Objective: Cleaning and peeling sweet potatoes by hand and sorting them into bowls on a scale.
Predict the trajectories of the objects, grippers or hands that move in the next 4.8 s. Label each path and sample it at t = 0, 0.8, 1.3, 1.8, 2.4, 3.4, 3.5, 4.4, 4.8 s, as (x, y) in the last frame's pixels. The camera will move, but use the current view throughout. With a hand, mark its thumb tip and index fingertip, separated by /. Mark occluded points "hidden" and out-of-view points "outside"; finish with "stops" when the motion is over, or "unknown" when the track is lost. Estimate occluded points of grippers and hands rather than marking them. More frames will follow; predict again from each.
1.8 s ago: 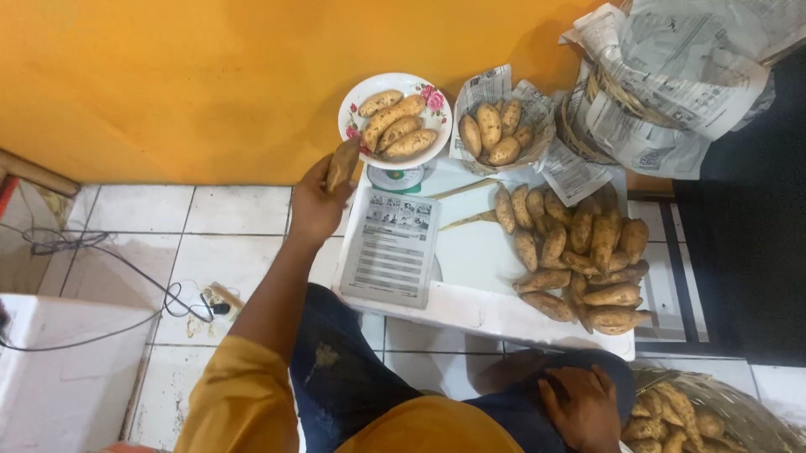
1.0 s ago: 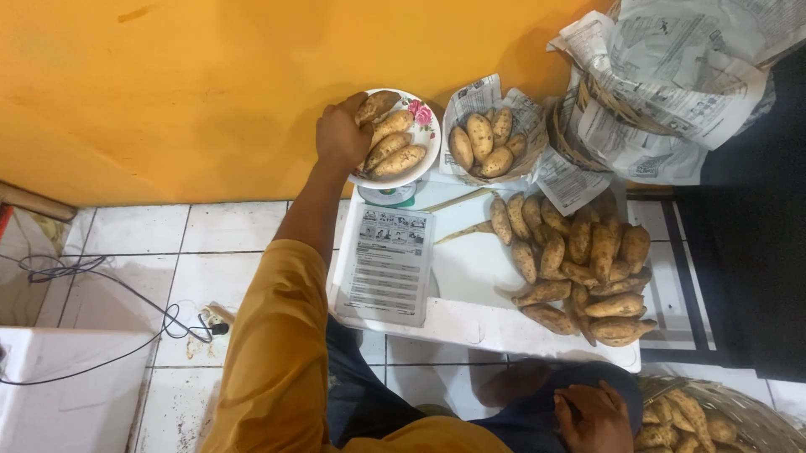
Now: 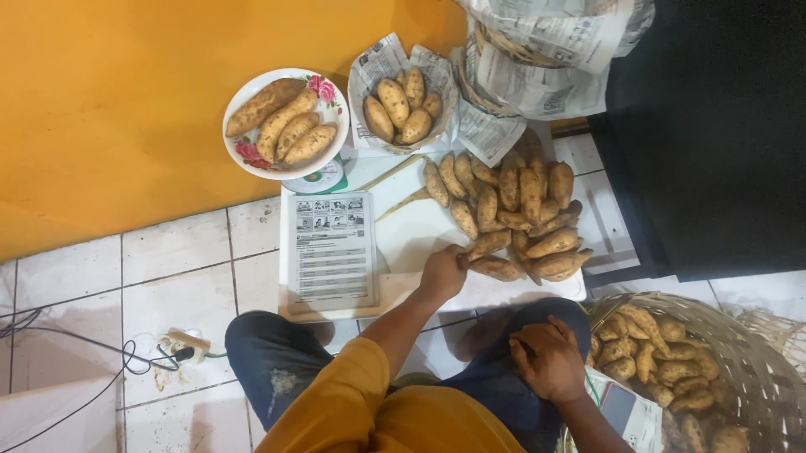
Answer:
curved tapered sweet potato: (487, 244) (472, 304) (468, 325) (435, 341) (427, 376) (407, 343) (404, 336) (432, 347) (445, 353)
left hand: (461, 260)/(463, 254) (449, 347)/(451, 342) (446, 368)/(444, 357) (410, 323)/(410, 305) (418, 310)/(407, 337) (386, 297)/(388, 322) (401, 303)/(414, 311) (458, 398)/(459, 380) (462, 384)/(459, 376)
right hand: (514, 344)/(516, 340) (465, 312)/(487, 267) (499, 287)/(476, 293) (441, 363)/(447, 344) (449, 351)/(428, 371) (430, 349)/(421, 340) (439, 342)/(432, 372) (429, 330)/(426, 345) (464, 301)/(462, 320)

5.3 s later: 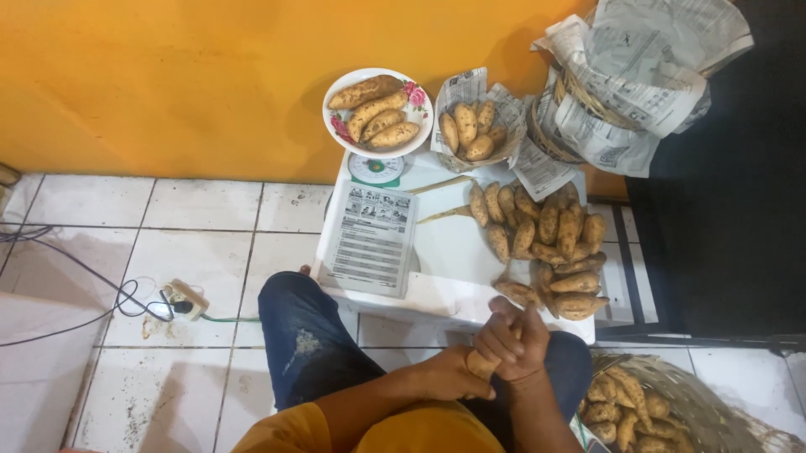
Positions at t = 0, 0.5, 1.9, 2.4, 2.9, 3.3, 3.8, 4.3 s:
curved tapered sweet potato: (486, 356) (472, 346) (490, 318) (471, 333) (480, 317) (503, 338) (498, 317) (483, 326)
left hand: (487, 394)/(481, 391) (478, 379)/(485, 360) (477, 355)/(472, 317) (468, 328)/(472, 320) (453, 307)/(451, 308) (489, 357)/(490, 348) (481, 352)/(486, 345) (472, 340)/(472, 308)
right hand: (532, 303)/(493, 304) (477, 306)/(477, 332) (478, 312)/(478, 317) (461, 343)/(462, 332) (494, 330)/(497, 309) (546, 304)/(527, 318) (492, 309)/(484, 309) (468, 335)/(477, 312)

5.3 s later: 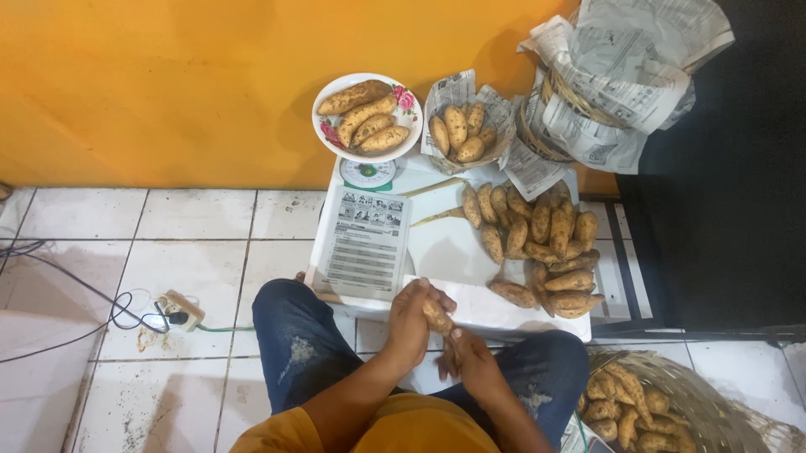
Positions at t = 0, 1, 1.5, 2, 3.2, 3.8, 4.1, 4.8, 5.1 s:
curved tapered sweet potato: (436, 315) (429, 316) (432, 318) (434, 310) (453, 326) (463, 321) (474, 320) (477, 350) (474, 343)
left hand: (423, 282)/(435, 299) (426, 285)/(427, 287) (425, 282)/(426, 285) (437, 289)/(428, 288) (466, 344)/(451, 286) (470, 345)/(459, 288) (471, 345)/(475, 336) (486, 383)/(485, 379) (475, 373)/(478, 368)
right hand: (457, 328)/(445, 352) (438, 349)/(438, 335) (434, 351)/(444, 327) (446, 333)/(450, 313) (460, 323)/(455, 314) (463, 326)/(475, 295) (493, 310)/(500, 288) (484, 311)/(476, 306) (483, 307)/(477, 297)

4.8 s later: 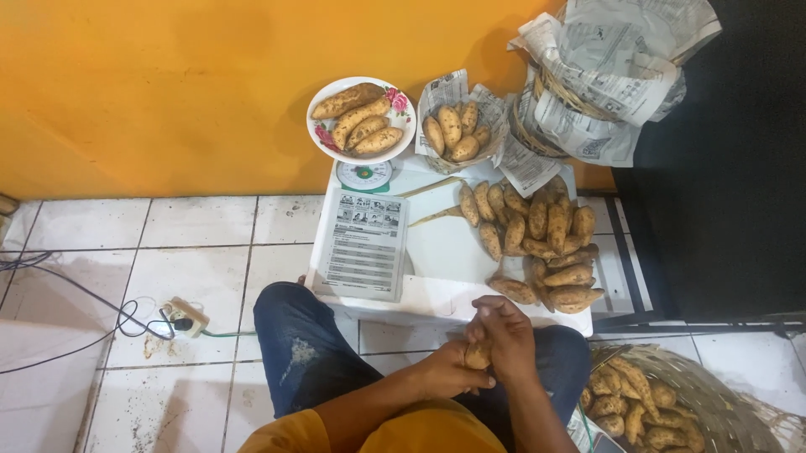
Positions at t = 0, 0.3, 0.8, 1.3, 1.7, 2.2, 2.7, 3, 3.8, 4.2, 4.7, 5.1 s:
left hand: (487, 383)/(486, 379) (476, 374)/(479, 368) (481, 373)/(480, 364) (489, 390)/(475, 395) (479, 369)/(481, 365) (474, 364)/(478, 361) (470, 366)/(478, 366) (487, 387)/(484, 383) (481, 372)/(479, 371) (482, 385)/(482, 374) (482, 385)/(481, 375) (481, 374)/(479, 378)
right hand: (483, 311)/(475, 306) (482, 307)/(476, 297) (483, 303)/(477, 297) (483, 320)/(472, 317) (484, 310)/(470, 316) (489, 305)/(478, 313) (485, 306)/(477, 309) (484, 321)/(475, 331) (481, 308)/(474, 314) (482, 314)/(476, 328) (488, 306)/(474, 322) (474, 311)/(465, 317)

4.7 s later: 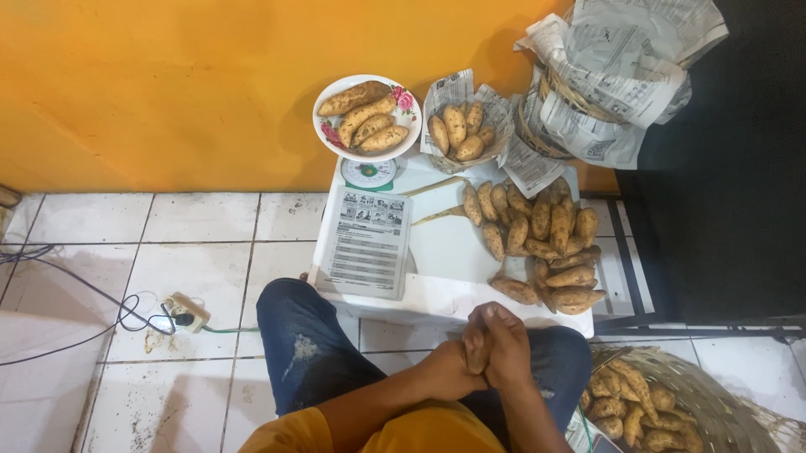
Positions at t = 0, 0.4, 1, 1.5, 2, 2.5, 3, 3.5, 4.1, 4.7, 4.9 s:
curved tapered sweet potato: (476, 352) (471, 348) (471, 352) (492, 359) (482, 339) (473, 345) (465, 318) (470, 318) (455, 334) (455, 295) (464, 293)
left hand: (482, 386)/(481, 376) (482, 375)/(479, 378) (478, 377)/(480, 380) (489, 396)/(482, 397) (485, 366)/(485, 352) (471, 339)/(466, 339) (453, 300)/(458, 305) (475, 312)/(477, 316) (452, 283)/(446, 299) (466, 298)/(458, 267) (471, 306)/(481, 309)
right hand: (489, 307)/(475, 322) (475, 311)/(466, 318) (471, 325)/(461, 327) (514, 344)/(483, 330) (512, 300)/(501, 294) (480, 339)/(469, 337) (469, 329)/(459, 314) (495, 306)/(465, 329) (471, 320)/(450, 347) (472, 322)/(453, 324) (486, 314)/(460, 317)

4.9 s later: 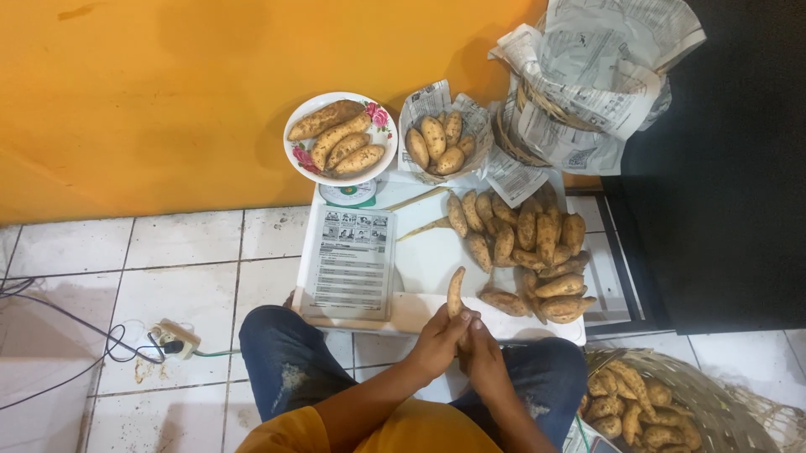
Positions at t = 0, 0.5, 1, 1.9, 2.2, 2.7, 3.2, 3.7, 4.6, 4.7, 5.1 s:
curved tapered sweet potato: (456, 302) (405, 279) (388, 254) (335, 142) (349, 142) stops
short plump sweet potato: (505, 302) (505, 302) (505, 302) (505, 302) (505, 302) (511, 306) (506, 310) (447, 339) (443, 364) (450, 367) (449, 355)
left hand: (463, 316)/(475, 317) (422, 295)/(417, 286) (395, 275)/(383, 258) (339, 155)/(331, 133) (434, 220)/(434, 213) (511, 319)/(522, 302) (511, 316)/(515, 307) (441, 340)/(450, 328) (446, 391)/(449, 375) (445, 395)/(448, 381) (454, 350)/(452, 334)
right hand: (480, 322)/(454, 325) (538, 331)/(552, 321) (536, 330)/(547, 335) (539, 327)/(545, 335) (537, 329)/(541, 335) (538, 329)/(546, 337) (539, 318)/(545, 327) (542, 326)/(548, 328) (456, 320)/(441, 343) (458, 319)/(446, 346) (464, 320)/(451, 335)

